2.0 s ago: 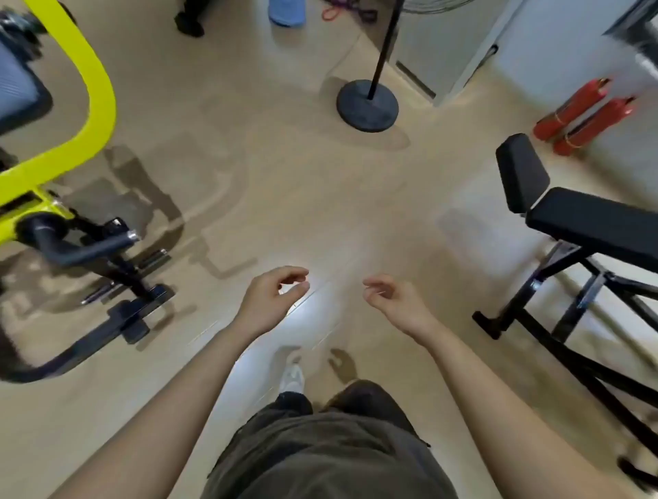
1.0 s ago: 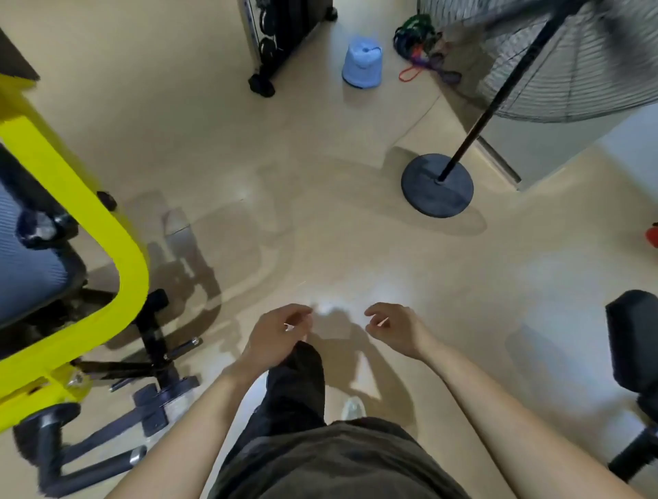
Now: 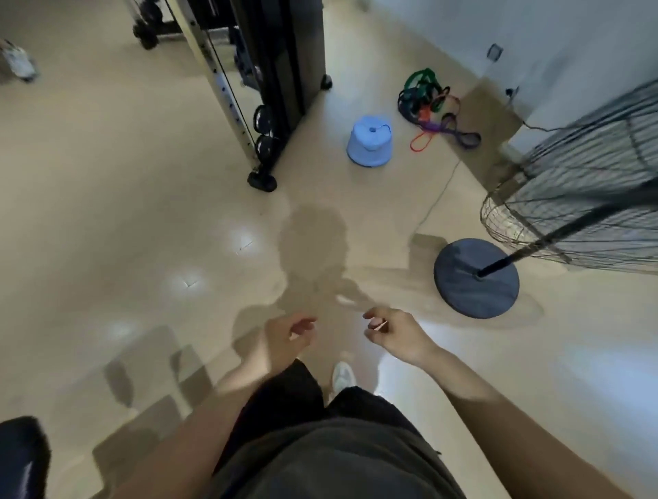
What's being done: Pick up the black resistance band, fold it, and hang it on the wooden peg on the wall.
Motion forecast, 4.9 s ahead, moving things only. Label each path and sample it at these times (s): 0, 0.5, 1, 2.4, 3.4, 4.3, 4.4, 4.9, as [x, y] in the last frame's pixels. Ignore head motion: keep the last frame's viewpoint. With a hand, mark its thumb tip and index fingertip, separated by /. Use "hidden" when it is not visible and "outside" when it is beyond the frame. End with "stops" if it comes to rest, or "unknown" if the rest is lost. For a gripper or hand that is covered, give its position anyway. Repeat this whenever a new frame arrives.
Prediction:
black resistance band: [417, 100] [417, 100] [417, 100] [417, 100] [422, 105] [453, 39] [460, 31] [464, 46]
left hand: [309, 334]/[315, 322] [296, 173]/[303, 167] [341, 71]/[346, 72] outside [420, 95]/[417, 95] [463, 2]/[466, 1] outside [472, 4]/[475, 5]
right hand: [371, 335]/[366, 322] [347, 177]/[349, 171] [374, 88]/[376, 87] [466, 0]/[466, 3] [431, 104]/[432, 102] outside/[476, 1] outside [482, 8]/[481, 11]

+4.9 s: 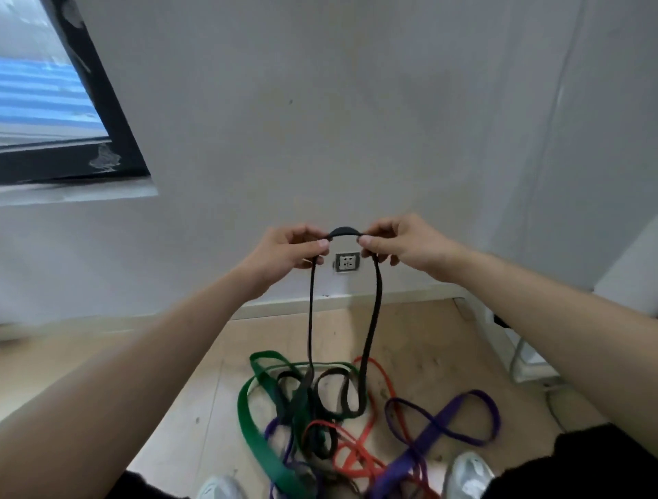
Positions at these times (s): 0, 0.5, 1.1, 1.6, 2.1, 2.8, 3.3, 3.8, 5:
black resistance band: [372, 324] [371, 370] [334, 339] [332, 304] [361, 302] [348, 323] [349, 297] [359, 275] [348, 237]
left hand: [325, 247]/[331, 243] [322, 301]/[322, 312] [326, 249]/[331, 251] [284, 206]/[293, 204] [230, 226]/[236, 219] [340, 287]/[335, 282] [317, 230]/[317, 234] [285, 246]/[282, 245] [290, 201]/[290, 208]
right hand: [361, 240]/[360, 245] [348, 310]/[345, 320] [321, 292]/[320, 280] [316, 287]/[319, 278] [349, 285]/[346, 280] [341, 280]/[341, 265] [339, 290]/[347, 289] [356, 227]/[355, 219] [354, 270]/[353, 262]

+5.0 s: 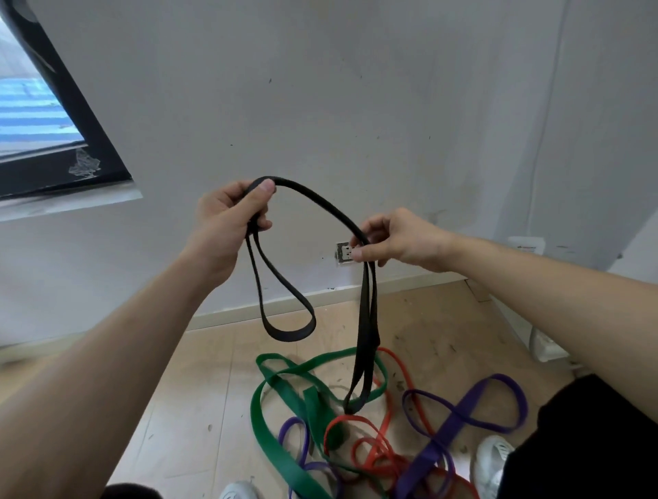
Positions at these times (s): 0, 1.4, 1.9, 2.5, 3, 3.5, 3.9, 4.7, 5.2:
black resistance band: [344, 221] [322, 221] [328, 235] [301, 205] [309, 230] [316, 289] [282, 276] [304, 306] [274, 297]
left hand: [272, 185]/[275, 193] [300, 216]/[302, 209] [341, 248]/[336, 247] [303, 208]/[304, 214] [307, 248]/[305, 244] [339, 241]/[337, 243] [315, 228]/[308, 239] [323, 231]/[320, 229] [279, 204]/[279, 206]
right hand: [353, 256]/[352, 248] [355, 277]/[348, 267] [342, 243]/[338, 223] [354, 284]/[354, 280] [363, 251]/[354, 242] [344, 283]/[341, 277] [347, 278]/[347, 277] [358, 297]/[354, 292] [348, 280]/[353, 275]

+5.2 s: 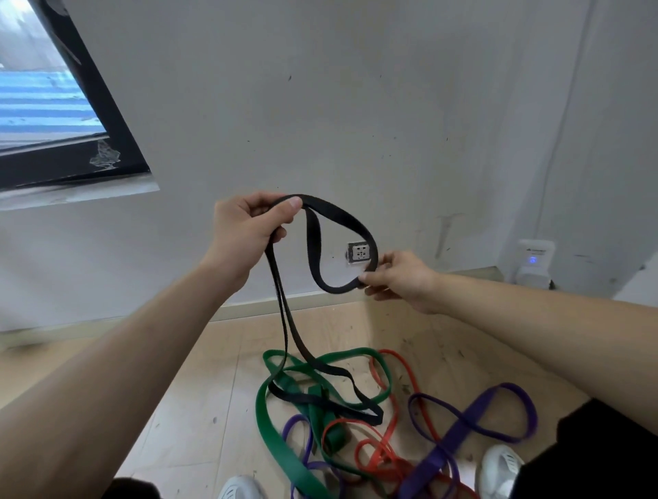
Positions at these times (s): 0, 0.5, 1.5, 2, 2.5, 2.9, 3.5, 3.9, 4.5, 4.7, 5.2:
black resistance band: [286, 293] [263, 291] [267, 301] [313, 313] [345, 271] [363, 226] [368, 178] [361, 232] [353, 228] [358, 260] [354, 261]
left hand: [295, 200]/[295, 202] [263, 215]/[264, 226] [277, 222]/[278, 227] [328, 252]/[332, 234] [354, 265]/[354, 254] [349, 276]/[350, 273] [343, 186]/[352, 183] [352, 221]/[355, 208] [351, 200]/[354, 181] [359, 203]/[360, 184] [351, 199]/[352, 189]
right hand: [360, 279]/[365, 275] [382, 234]/[372, 244] [388, 283]/[383, 275] [326, 265]/[322, 251] [368, 197]/[367, 204] [440, 125]/[432, 135] [393, 242]/[390, 235] [366, 205]/[361, 202] [365, 244]/[359, 232] [361, 219]/[360, 207] [356, 227]/[354, 212]

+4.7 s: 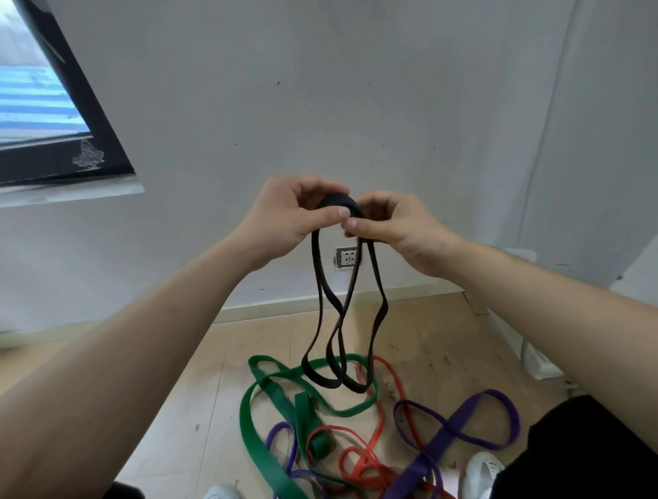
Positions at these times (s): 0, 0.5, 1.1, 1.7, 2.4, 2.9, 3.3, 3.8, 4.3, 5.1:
black resistance band: [341, 268] [337, 269] [344, 269] [343, 272] [348, 288] [336, 259] [339, 289] [330, 263] [327, 273] [311, 109]
left hand: [342, 211]/[344, 192] [333, 207]/[335, 197] [306, 171]/[309, 160] [246, 241]/[257, 227] [351, 289]/[350, 283] [323, 260]/[323, 262] [342, 276]/[340, 265] [335, 257]/[329, 249] [329, 235]/[326, 235] [284, 149]/[286, 144]
right hand: [345, 227]/[343, 215] [339, 234]/[338, 219] [329, 272]/[327, 266] [365, 294]/[366, 288] [351, 281]/[347, 261] [358, 294]/[349, 281] [343, 290]/[328, 263] [347, 265]/[339, 259] [330, 273]/[325, 268] [352, 60]/[340, 56]

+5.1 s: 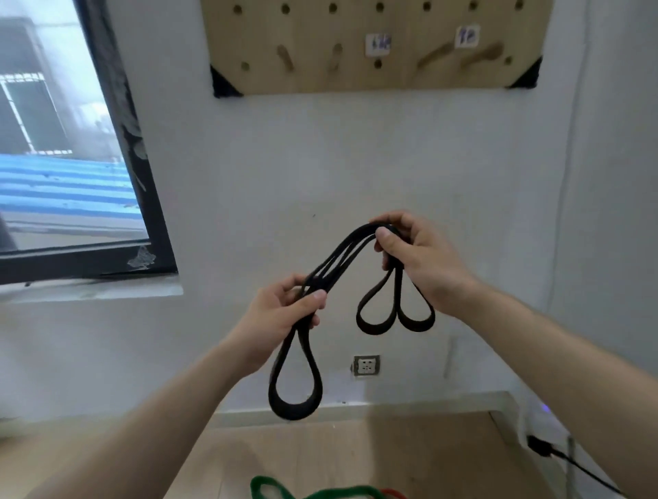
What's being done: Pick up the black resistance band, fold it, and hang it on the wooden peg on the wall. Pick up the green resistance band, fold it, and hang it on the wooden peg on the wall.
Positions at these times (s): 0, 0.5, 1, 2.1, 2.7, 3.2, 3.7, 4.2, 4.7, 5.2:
black resistance band: [344, 257] [317, 61] [332, 41] [331, 217] stops
green resistance band: [308, 492] [308, 492] [308, 492] [308, 492] [308, 492] outside outside [337, 460] [357, 480] [353, 495]
left hand: [321, 295]/[322, 287] [291, 117]/[286, 117] [320, 65]/[315, 70] [336, 446]/[338, 439] outside outside [347, 461]/[347, 436] [331, 319]/[334, 306] [375, 405]/[378, 390] [368, 401]/[363, 378]
right hand: [381, 231]/[372, 227] [368, 77]/[371, 70] [356, 68]/[360, 48] [388, 423]/[388, 422] outside outside [349, 481]/[346, 451] [382, 310]/[400, 306] [383, 374]/[369, 355] [401, 383]/[397, 374]

